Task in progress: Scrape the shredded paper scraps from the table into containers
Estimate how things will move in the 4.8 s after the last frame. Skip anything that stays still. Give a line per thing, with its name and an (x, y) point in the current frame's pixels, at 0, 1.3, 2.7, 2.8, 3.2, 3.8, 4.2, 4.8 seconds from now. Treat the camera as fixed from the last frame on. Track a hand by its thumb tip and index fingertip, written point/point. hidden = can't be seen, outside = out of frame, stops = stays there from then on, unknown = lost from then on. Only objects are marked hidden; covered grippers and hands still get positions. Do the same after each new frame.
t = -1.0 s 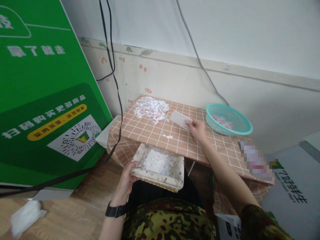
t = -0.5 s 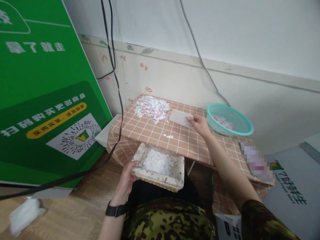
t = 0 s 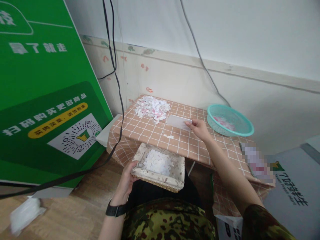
cloth-lined wicker basket: (158, 167) (159, 167) (159, 167) (159, 167) (159, 166) (159, 167) (160, 167) (165, 170)
white plastic scraper card: (178, 122) (177, 120) (182, 137) (181, 139) (173, 148) (184, 137) (176, 137) (174, 124)
left hand: (137, 162)/(140, 160) (138, 161)/(140, 160) (137, 162)/(140, 160) (137, 162)/(140, 160) (137, 161)/(140, 160) (137, 162)/(140, 159) (139, 164)/(141, 159) (146, 166)/(147, 159)
right hand: (187, 122)/(191, 128) (184, 121)/(185, 127) (189, 141)/(184, 139) (189, 143)/(184, 140) (184, 153)/(178, 150) (191, 143)/(189, 140) (183, 145)/(178, 140) (180, 132)/(177, 127)

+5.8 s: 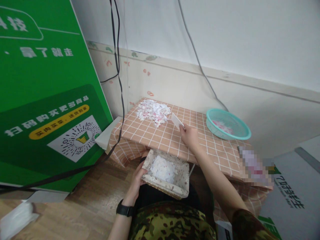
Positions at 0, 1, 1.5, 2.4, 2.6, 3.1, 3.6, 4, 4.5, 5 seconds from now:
right hand: (182, 126)/(181, 128) (180, 125)/(180, 129) (179, 125)/(178, 129) (180, 126)/(179, 131) (182, 126)/(182, 131) (181, 119)/(180, 123) (180, 120)/(180, 124) (183, 121)/(183, 125) (183, 122)/(181, 126) (182, 119)/(183, 124)

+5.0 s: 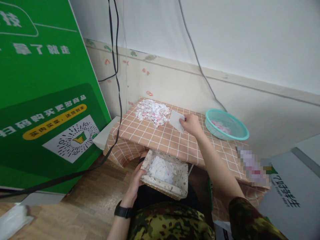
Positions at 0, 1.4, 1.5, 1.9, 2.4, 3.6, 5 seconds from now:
white plastic scraper card: (177, 121) (179, 123) (178, 124) (177, 125) (173, 126) (185, 122) (181, 121)
right hand: (182, 120)/(182, 124) (186, 122)/(190, 127) (185, 123)/(190, 128) (184, 123)/(188, 129) (178, 127)/(177, 132) (191, 124)/(188, 123) (187, 122)/(186, 125)

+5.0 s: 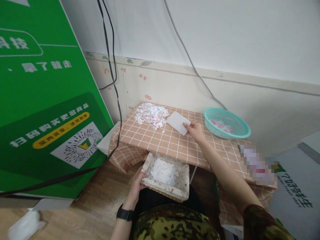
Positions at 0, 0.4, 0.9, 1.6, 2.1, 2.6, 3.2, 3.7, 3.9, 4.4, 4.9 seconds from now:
cloth-lined wicker basket: (166, 177) (164, 177) (161, 177) (158, 178) (157, 176) (157, 175) (159, 178) (159, 175) (157, 174) (155, 171) (154, 172)
white plastic scraper card: (178, 123) (174, 121) (177, 118) (178, 119) (175, 123) (175, 123) (175, 125) (174, 126) (173, 126) (170, 129) (169, 131)
small clump of paper scraps: (163, 131) (163, 131) (163, 131) (163, 131) (163, 131) (163, 131) (161, 134) (160, 135) (160, 134) (159, 137) (158, 141)
left hand: (146, 173)/(146, 165) (144, 174)/(145, 166) (141, 175)/(141, 168) (137, 179)/(137, 169) (137, 176)/(138, 165) (137, 175)/(139, 168) (136, 175)/(139, 168) (138, 176)/(140, 175) (135, 176)/(138, 176) (135, 175)/(138, 171) (131, 171)/(133, 172)
right hand: (184, 123)/(184, 126) (180, 121)/(182, 125) (182, 117)/(182, 121) (183, 118)/(183, 120) (180, 120)/(180, 123) (179, 121)/(179, 124) (180, 122)/(180, 125) (179, 124)/(179, 127) (178, 124)/(178, 127) (176, 128)/(176, 129) (173, 130)/(173, 132)

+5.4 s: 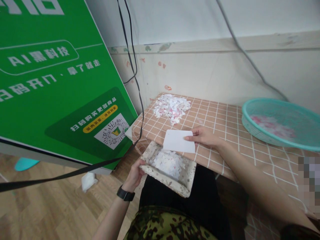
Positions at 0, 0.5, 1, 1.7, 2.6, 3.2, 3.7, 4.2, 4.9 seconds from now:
cloth-lined wicker basket: (169, 168) (168, 168) (168, 168) (176, 174) (178, 177) (178, 177) (178, 177) (177, 177) (171, 171)
white plastic scraper card: (179, 141) (190, 122) (194, 119) (189, 122) (183, 125) (181, 124) (184, 130) (183, 133) (184, 127)
small clump of paper scraps: hidden hidden hidden hidden (169, 131) (169, 133) (169, 134) (169, 134) (172, 139)
left hand: (145, 162)/(147, 162) (145, 162)/(147, 162) (146, 163)/(148, 164) (153, 168)/(157, 165) (155, 170)/(159, 160) (156, 169)/(159, 159) (155, 169)/(159, 160) (156, 169)/(159, 160) (149, 165)/(152, 166)
right hand: (187, 138)/(185, 139) (198, 121)/(197, 123) (199, 118)/(199, 119) (194, 121)/(193, 121) (189, 123)/(189, 125) (188, 122)/(188, 124) (191, 126)/(191, 128) (192, 130)/(190, 130) (191, 125)/(191, 128)

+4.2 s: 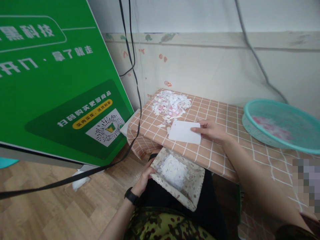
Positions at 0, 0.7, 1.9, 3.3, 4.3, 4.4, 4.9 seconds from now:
cloth-lined wicker basket: (177, 177) (170, 171) (165, 168) (164, 168) (157, 165) (155, 165) (153, 164)
white plastic scraper card: (185, 132) (185, 126) (186, 131) (186, 135) (182, 125) (180, 124) (171, 123)
small clump of paper scraps: (170, 133) (173, 139) (172, 140) (170, 144) hidden hidden hidden
left hand: (154, 169)/(158, 159) (147, 165)/(150, 166) (141, 161)/(143, 158) (140, 161)/(142, 159) (133, 158)/(133, 160) (132, 157)/(133, 159) (131, 157)/(132, 158)
right hand: (194, 129)/(192, 130) (194, 125)/(193, 128) (194, 129)/(192, 130) (194, 135)/(193, 132) (188, 124)/(187, 121) (186, 123)/(185, 120) (177, 121)/(177, 119)

